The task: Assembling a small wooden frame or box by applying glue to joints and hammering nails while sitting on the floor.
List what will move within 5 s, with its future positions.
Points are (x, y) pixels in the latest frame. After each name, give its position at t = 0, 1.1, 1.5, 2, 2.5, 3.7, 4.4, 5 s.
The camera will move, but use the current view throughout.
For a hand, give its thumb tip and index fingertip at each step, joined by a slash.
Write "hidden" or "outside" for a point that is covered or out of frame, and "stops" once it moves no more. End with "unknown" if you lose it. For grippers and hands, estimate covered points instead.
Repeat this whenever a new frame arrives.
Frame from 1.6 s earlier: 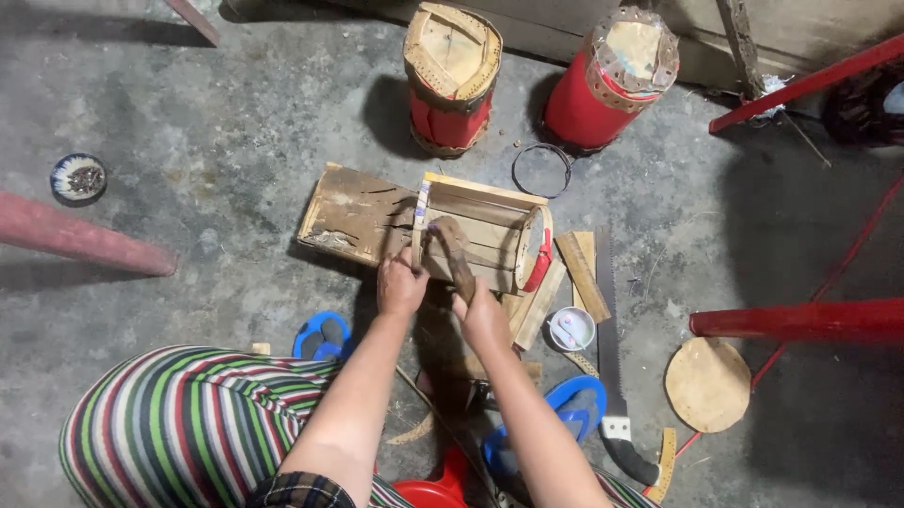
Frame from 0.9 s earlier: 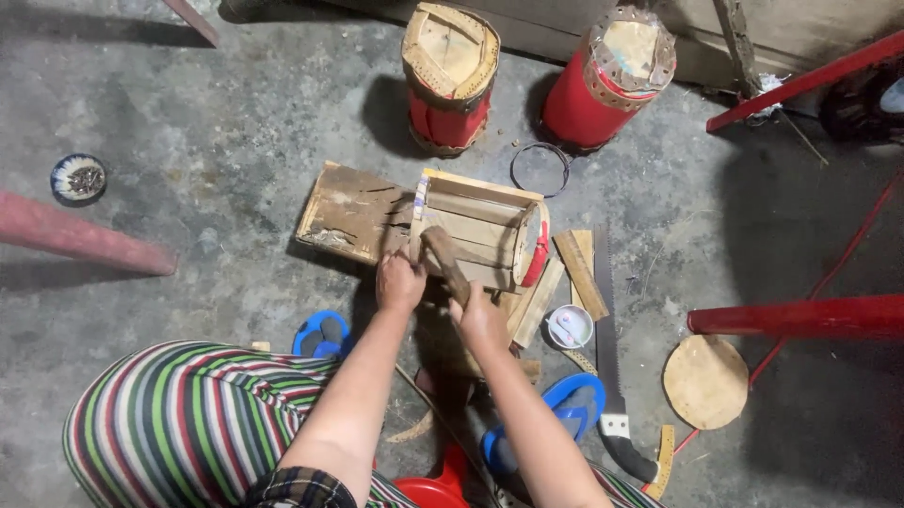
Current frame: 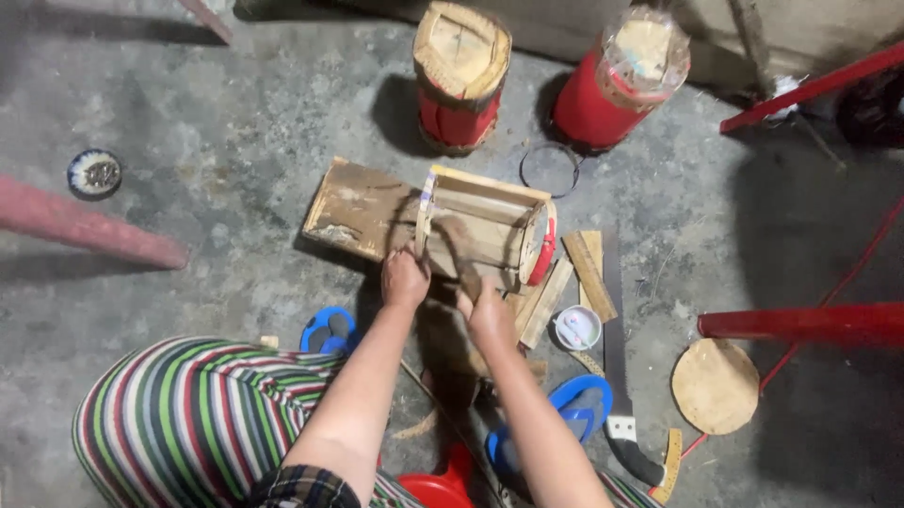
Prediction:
curved wooden slat frame with hoops: (487, 229) (486, 229) (485, 231) (485, 231) (489, 221) (478, 225) (440, 227) (470, 206)
wooden-handled claw hammer: (459, 255) (461, 244) (449, 238) (464, 241) (630, 248) (608, 354) stops
left hand: (424, 256)/(417, 256) (425, 252)/(416, 250) (422, 256)/(414, 254) (421, 257)/(415, 254) (432, 231)/(425, 234) (415, 219)/(415, 209) (381, 188)/(354, 178) (441, 235)/(421, 228)
right hand: (456, 295)/(478, 291) (455, 283)/(478, 280) (443, 276)/(466, 277) (459, 279)/(481, 279) (598, 284)/(632, 281) (512, 270)/(514, 258) (475, 275)/(470, 270) (527, 260)/(524, 258)

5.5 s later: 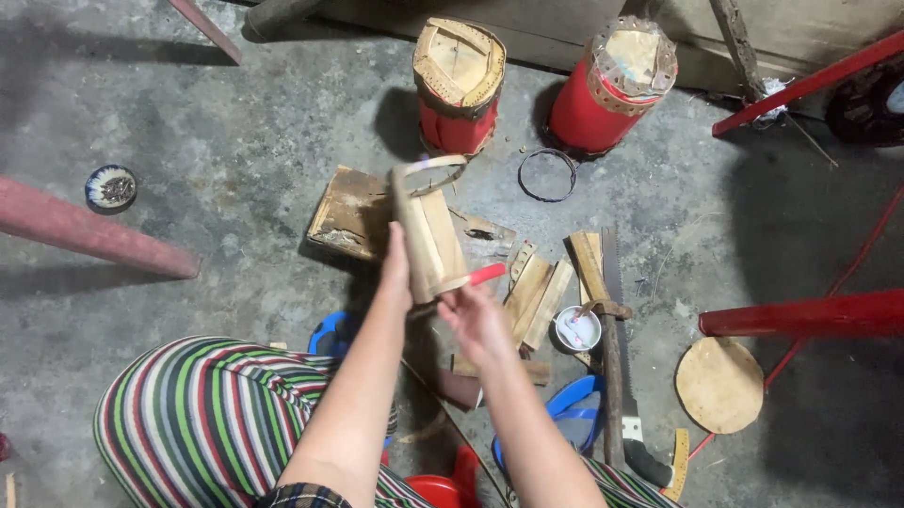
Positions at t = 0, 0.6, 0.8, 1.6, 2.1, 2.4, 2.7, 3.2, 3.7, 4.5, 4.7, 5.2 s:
curved wooden slat frame with hoops: (436, 233) (415, 235) (413, 228) (410, 224) (423, 232) (429, 233) (432, 231) (441, 227) (454, 224) (453, 220) stops
pale wooden slat: (548, 303) (548, 303) (575, 292) (512, 228) (478, 223) (466, 226) (469, 222) (475, 225) (489, 222) hidden hidden hidden
left hand: (403, 208)/(416, 225) (402, 235)/(398, 231) (395, 233)/(394, 232) (388, 233)/(368, 220) (406, 240)/(374, 219) (412, 241)/(375, 213) (414, 239)/(377, 209) (427, 232)/(384, 205) (453, 206)/(413, 198) (441, 308)/(440, 276) (466, 290)/(438, 265) (455, 285)/(440, 278)
right hand: (463, 282)/(465, 284) (535, 337)/(538, 342) (519, 328)/(540, 333) (495, 290)/(497, 290) (477, 284)/(478, 282) (468, 279)/(472, 264) (467, 281)/(473, 256) (478, 296)/(492, 267) (496, 284)/(497, 275) (502, 280)/(497, 274) stops

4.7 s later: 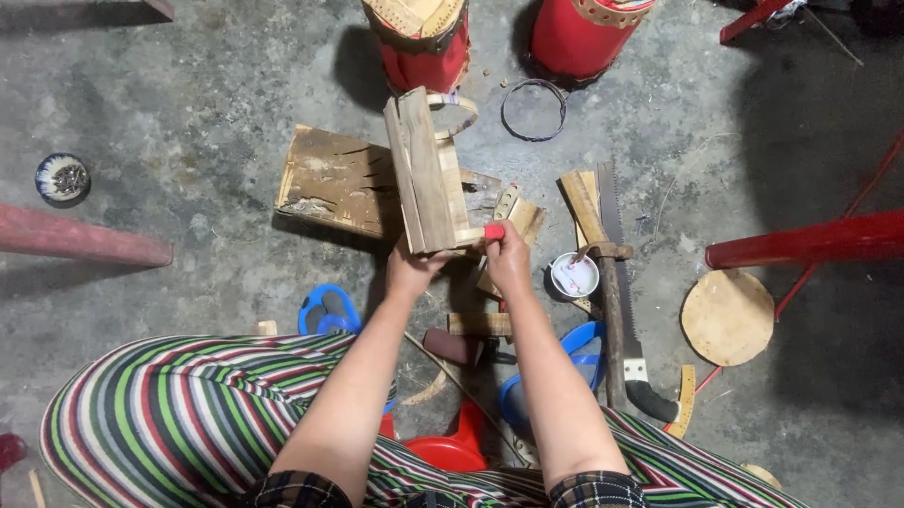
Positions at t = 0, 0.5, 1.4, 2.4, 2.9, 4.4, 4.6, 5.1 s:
curved wooden slat frame with hoops: (432, 172) (436, 174) (428, 166) (425, 171) (427, 171) (420, 173) (421, 176) (410, 180)
small white packet: (573, 275) (573, 275) (573, 275) (567, 272) (571, 281) (562, 280) (557, 287) hidden
left hand: (452, 254)/(421, 229) (442, 248)/(427, 241) (431, 252)/(423, 242) (428, 254)/(418, 246) (432, 254)/(422, 244) (428, 256)/(417, 247) (428, 257)/(418, 248) (424, 248)/(408, 235)
right hand: (489, 235)/(484, 232) (491, 237)/(484, 230) (553, 290)/(555, 290) (557, 287)/(558, 288) (559, 293)/(568, 307) (573, 287)/(568, 274) (573, 286)/(567, 273) (564, 279)/(563, 289)

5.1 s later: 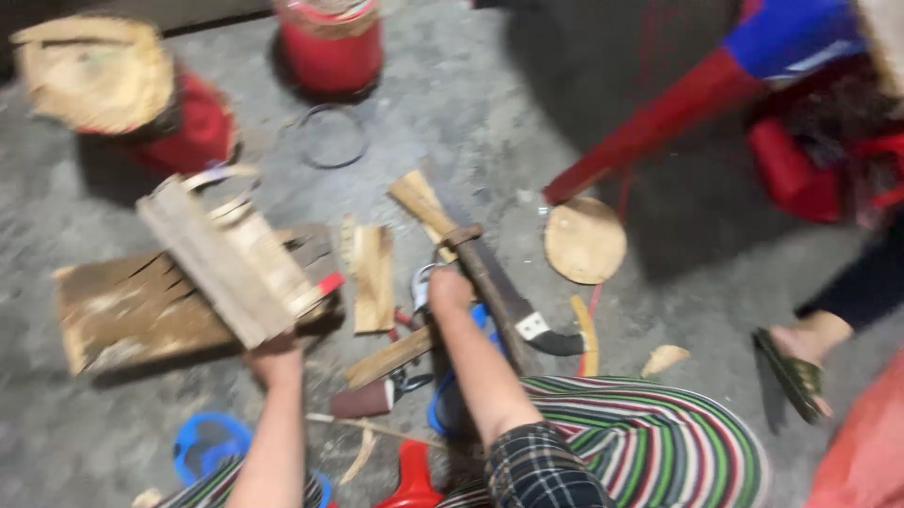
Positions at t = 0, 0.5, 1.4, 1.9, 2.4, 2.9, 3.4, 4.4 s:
curved wooden slat frame with hoops: (234, 260) (220, 260) (252, 243) (263, 240) (255, 245) (260, 244) stops
wooden-handled claw hammer: (480, 279) (480, 279) (480, 279) (480, 279) (480, 279) (480, 279) (473, 255) (395, 298)
left hand: (287, 318)/(264, 313) (236, 330)/(227, 302) (294, 316)/(276, 307) (298, 318)/(280, 310) (297, 317)/(277, 310) (300, 315)/(276, 309) (305, 314)/(283, 308) (308, 308)/(291, 309)
right hand: (441, 276)/(444, 284) (426, 282)/(425, 278) (337, 300)/(335, 295) (341, 292)/(346, 297) (312, 301)/(319, 307) (332, 301)/(342, 303) (463, 285)/(483, 255) (409, 335)/(420, 313)

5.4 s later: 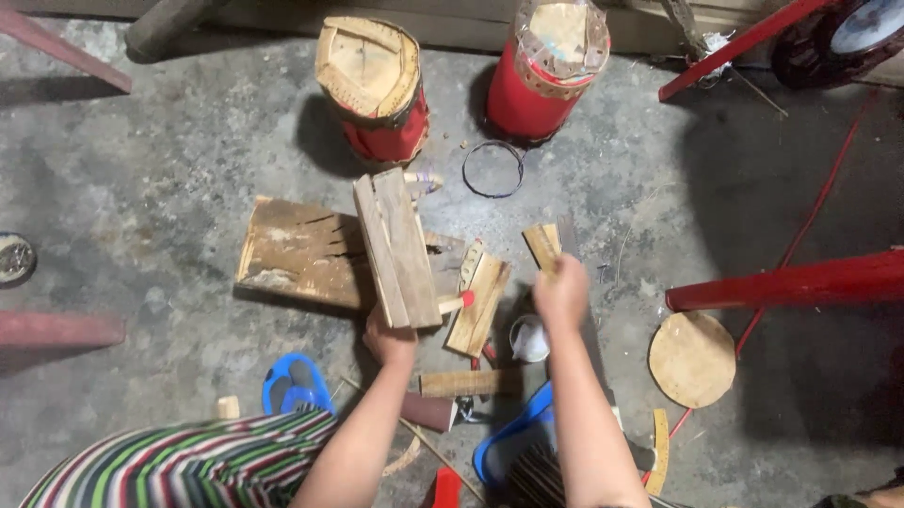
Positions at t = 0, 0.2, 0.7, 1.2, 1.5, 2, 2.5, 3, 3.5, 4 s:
curved wooden slat frame with hoops: (401, 250) (400, 258) (411, 268) (434, 252) (453, 254) stops
left hand: (401, 312)/(393, 306) (399, 313)/(394, 312) (384, 307)/(407, 321) (378, 301)/(374, 280) (383, 299)/(381, 276) (368, 304)/(381, 284) (395, 307)/(372, 287) (387, 305)/(371, 285) (388, 305)/(375, 292) (391, 303)/(379, 297)
right hand: (542, 275)/(554, 262) (436, 225)/(449, 200) (423, 198)/(420, 197) (482, 225)/(481, 221) (502, 264)/(506, 254) (498, 289)/(501, 280) (492, 292)/(501, 285) (414, 313)/(401, 301) (398, 298)/(387, 302) (398, 296)/(391, 278)

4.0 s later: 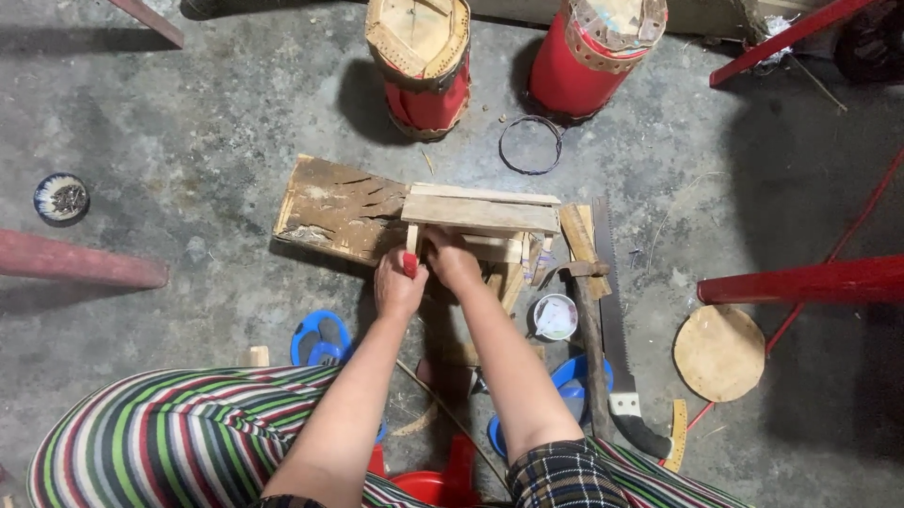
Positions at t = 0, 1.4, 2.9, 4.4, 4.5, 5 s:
wooden-handled claw hammer: (590, 320) (590, 320) (590, 320) (628, 302) (619, 319) (472, 258)
right hand: (430, 259)/(425, 241) (433, 253)/(431, 249) (417, 235)/(420, 233) (613, 339)/(632, 339) (624, 368)/(646, 353) (480, 305)/(492, 285)

